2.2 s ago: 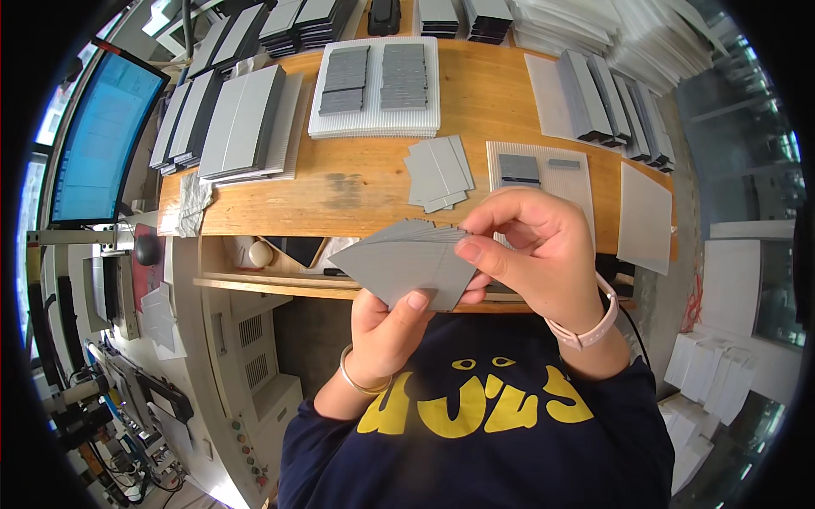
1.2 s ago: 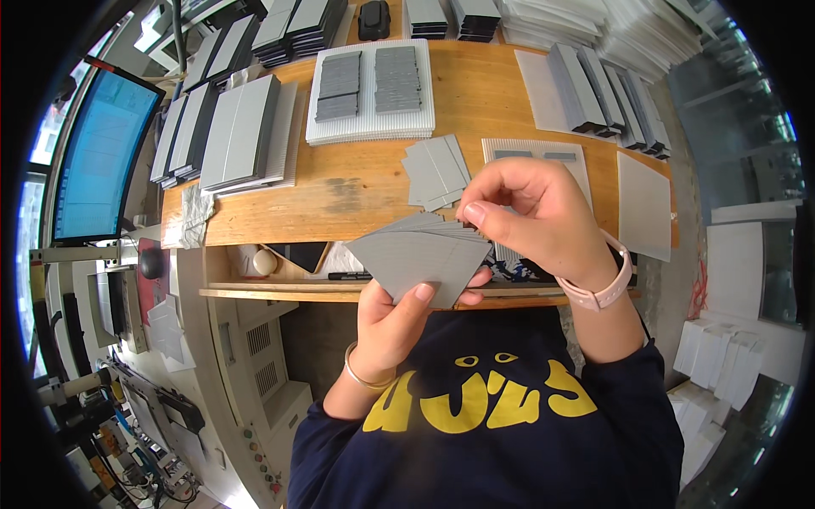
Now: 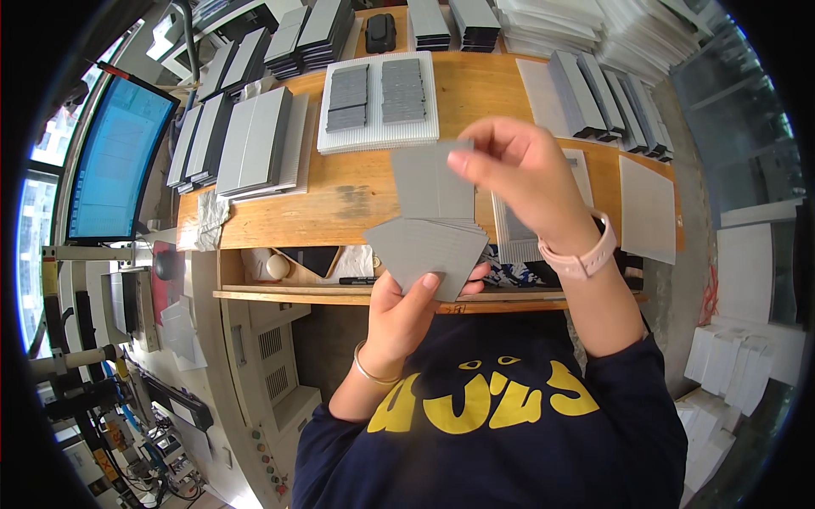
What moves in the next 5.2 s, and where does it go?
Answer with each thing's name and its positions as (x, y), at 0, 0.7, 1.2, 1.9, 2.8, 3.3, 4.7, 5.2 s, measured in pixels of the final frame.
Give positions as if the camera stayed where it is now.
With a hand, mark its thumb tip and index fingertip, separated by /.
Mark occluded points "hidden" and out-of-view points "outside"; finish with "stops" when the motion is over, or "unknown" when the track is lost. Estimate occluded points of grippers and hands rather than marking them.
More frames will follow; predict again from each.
stack of gray sheets with a white line: (428, 256) (389, 262) (464, 279) (510, 242) (566, 245) (564, 235) (579, 247) (543, 202)
left hand: (431, 273)/(448, 239) (396, 285)/(410, 240) (438, 298)/(485, 271) (475, 220)/(519, 203) (559, 256)/(545, 210) (568, 253)/(526, 180) (611, 320)/(493, 158) (568, 220)/(557, 191)
right hand: (454, 157)/(455, 158) (457, 158)/(462, 143) (511, 323)/(434, 170) (517, 274)/(507, 219) (567, 282)/(597, 210) (582, 256)/(613, 207) (602, 257)/(579, 244) (583, 228)/(580, 211)

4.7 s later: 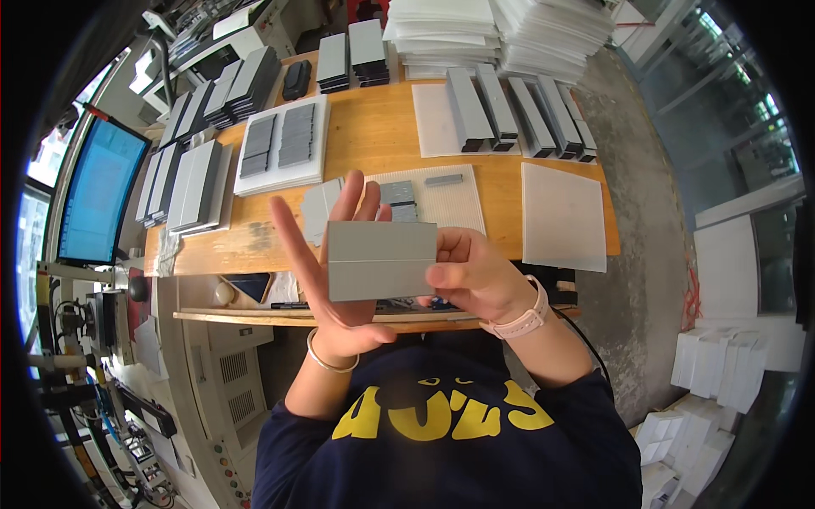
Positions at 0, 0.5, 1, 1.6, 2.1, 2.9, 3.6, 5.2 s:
stack of gray sheets with a white line: (382, 261) (383, 222) (393, 219) (404, 224) (405, 220) (406, 222) (401, 210) (384, 147)
bundle of narrow gray strips: hidden hidden hidden hidden (449, 217) (447, 207) (522, 197) (438, 185)
left hand: (397, 332)/(285, 194) (411, 236)/(404, 209) (420, 232)/(413, 208) (431, 236)/(425, 217) (433, 235)/(433, 219) (431, 232)/(424, 219) (426, 229)/(428, 212) (401, 155)/(406, 156)
right hand: (431, 270)/(415, 258) (426, 242)/(429, 225) (436, 235)/(436, 227) (448, 245)/(451, 234) (451, 240)/(454, 234) (449, 226)/(452, 217) (520, 221)/(518, 211) (466, 185)/(466, 179)

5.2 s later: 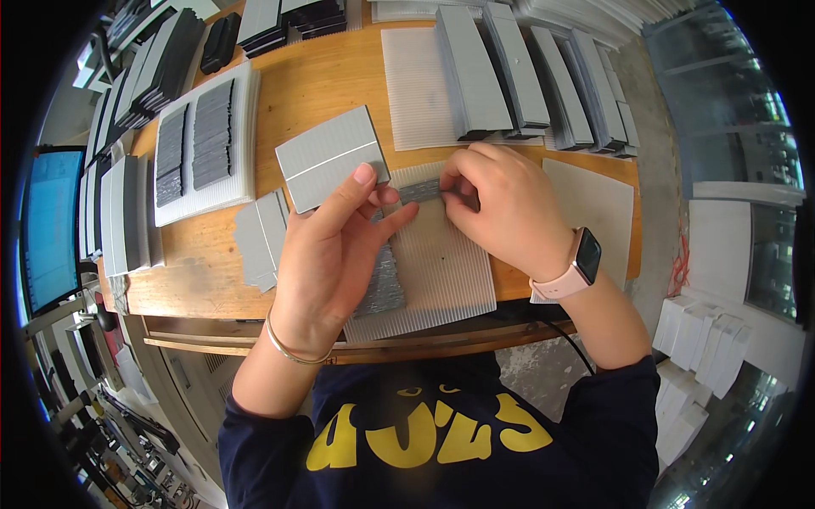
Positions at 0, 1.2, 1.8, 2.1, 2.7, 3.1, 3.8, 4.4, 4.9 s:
stack of gray sheets with a white line: (331, 158) (348, 179) (356, 196) (353, 201) (367, 289) (374, 365) (344, 334) (350, 313) (365, 328)
bundle of narrow gray strips: (422, 192) (437, 200) stops
left hand: (360, 169)/(370, 170) (378, 197)/(385, 192) (391, 215)/(394, 204) (385, 217)/(391, 212) (397, 327)/(414, 274) (404, 402)/(433, 310) (369, 356)/(372, 323) (382, 340)/(377, 311) (393, 361)/(386, 335)
right hand: (463, 193)/(464, 185) (470, 316)/(450, 310) (461, 348)/(442, 348) (494, 257)/(483, 233) (456, 349)/(476, 327) (426, 397)/(478, 340) (430, 366)/(428, 308) (407, 341)/(408, 318) (423, 362)/(421, 338)

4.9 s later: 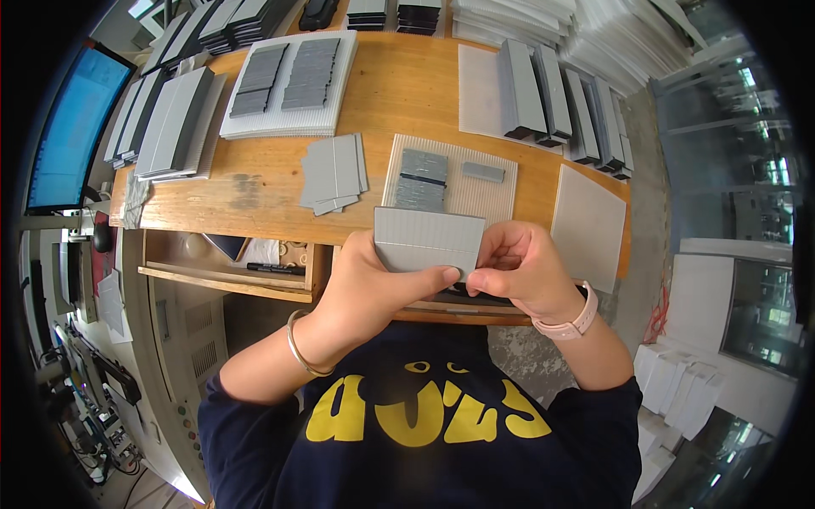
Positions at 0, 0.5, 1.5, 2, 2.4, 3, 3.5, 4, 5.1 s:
stack of gray sheets with a white line: (428, 242) (426, 236) (418, 235) (423, 216) (410, 207) (256, 243) (263, 229) (264, 223) (256, 218)
bundle of narrow gray strips: hidden hidden (474, 239) (467, 220) (458, 211) (488, 209) (486, 215) (488, 223) (477, 227)
left hand: (450, 270)/(444, 252) (450, 264)/(446, 247) (447, 265)/(444, 252) (448, 243)/(449, 229) (437, 229)/(438, 216) (276, 250)/(278, 245) (278, 230)/(279, 227) (258, 218)/(265, 218) (237, 239)/(245, 243)
right hand: (473, 277)/(471, 260) (472, 268)/(467, 254) (474, 269)/(473, 256) (469, 245)/(466, 237) (461, 228)/(453, 226) (490, 228)/(487, 228) (488, 237)/(483, 233) (490, 243)/(484, 238) (476, 249)/(473, 246)

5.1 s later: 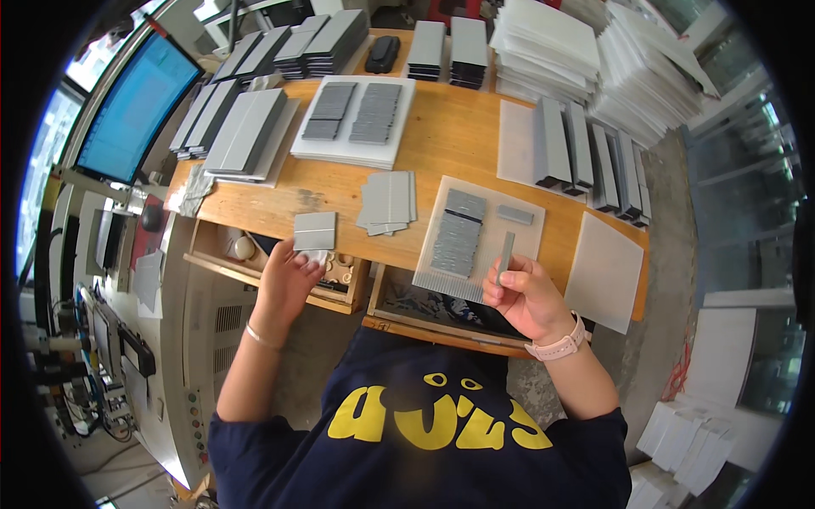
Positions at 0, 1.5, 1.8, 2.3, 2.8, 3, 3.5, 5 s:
bundle of narrow gray strips: (506, 257) (491, 297) (492, 320) (483, 310) (444, 279) (444, 278) (448, 266) (464, 277)
thin bundle of narrow gray strips: hidden hidden (497, 320) (500, 313) (556, 239) (552, 243) (527, 228) (513, 221)
left hand: (293, 244)/(299, 249) (481, 317)/(479, 309) (478, 339)/(482, 328) (476, 330)/(475, 321) (449, 293)/(450, 293) (449, 290)/(450, 291) (455, 281)/(453, 281) (466, 294)/(476, 294)
right hand: (503, 276)/(501, 273) (495, 325)/(497, 307) (492, 350)/(502, 327) (496, 342)/(505, 320) (568, 248)/(573, 241) (564, 249)/(570, 243) (544, 236)/(550, 231) (478, 314)/(487, 287)

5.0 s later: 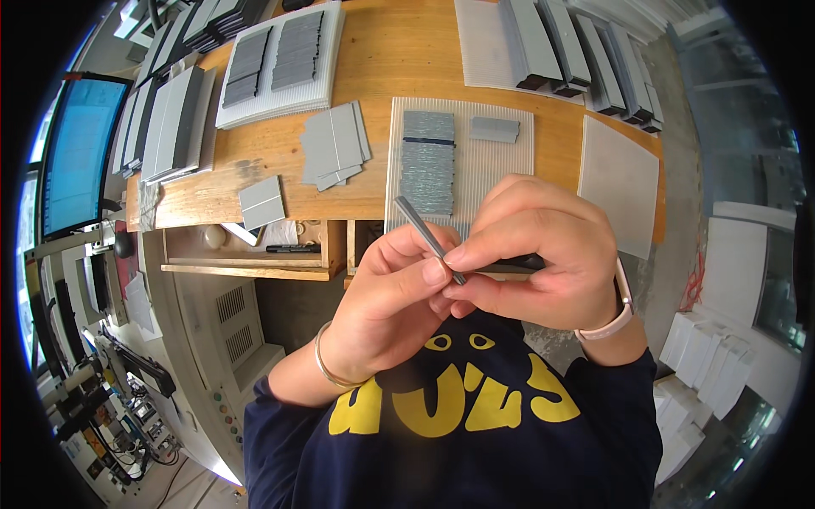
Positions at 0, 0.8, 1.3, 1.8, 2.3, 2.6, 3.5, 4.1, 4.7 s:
bundle of narrow gray strips: (428, 238) (427, 289) (429, 259) (428, 240) (414, 242) (404, 245) (398, 259) (374, 249) (399, 260)
left hand: (434, 263)/(448, 258) (385, 291)/(405, 237) (413, 270)/(424, 270) (415, 260)/(434, 251) (403, 261)/(430, 255) (395, 260)/(418, 252) (394, 274)/(411, 276) (361, 269)/(386, 262) (392, 278)/(419, 271)
right hand: (459, 282)/(461, 253) (486, 278)/(456, 250) (468, 252)/(438, 232) (435, 245)/(435, 213) (428, 252)/(431, 197) (422, 254)/(421, 206) (410, 250)/(390, 197) (440, 250)/(419, 198) (421, 262)/(415, 237)

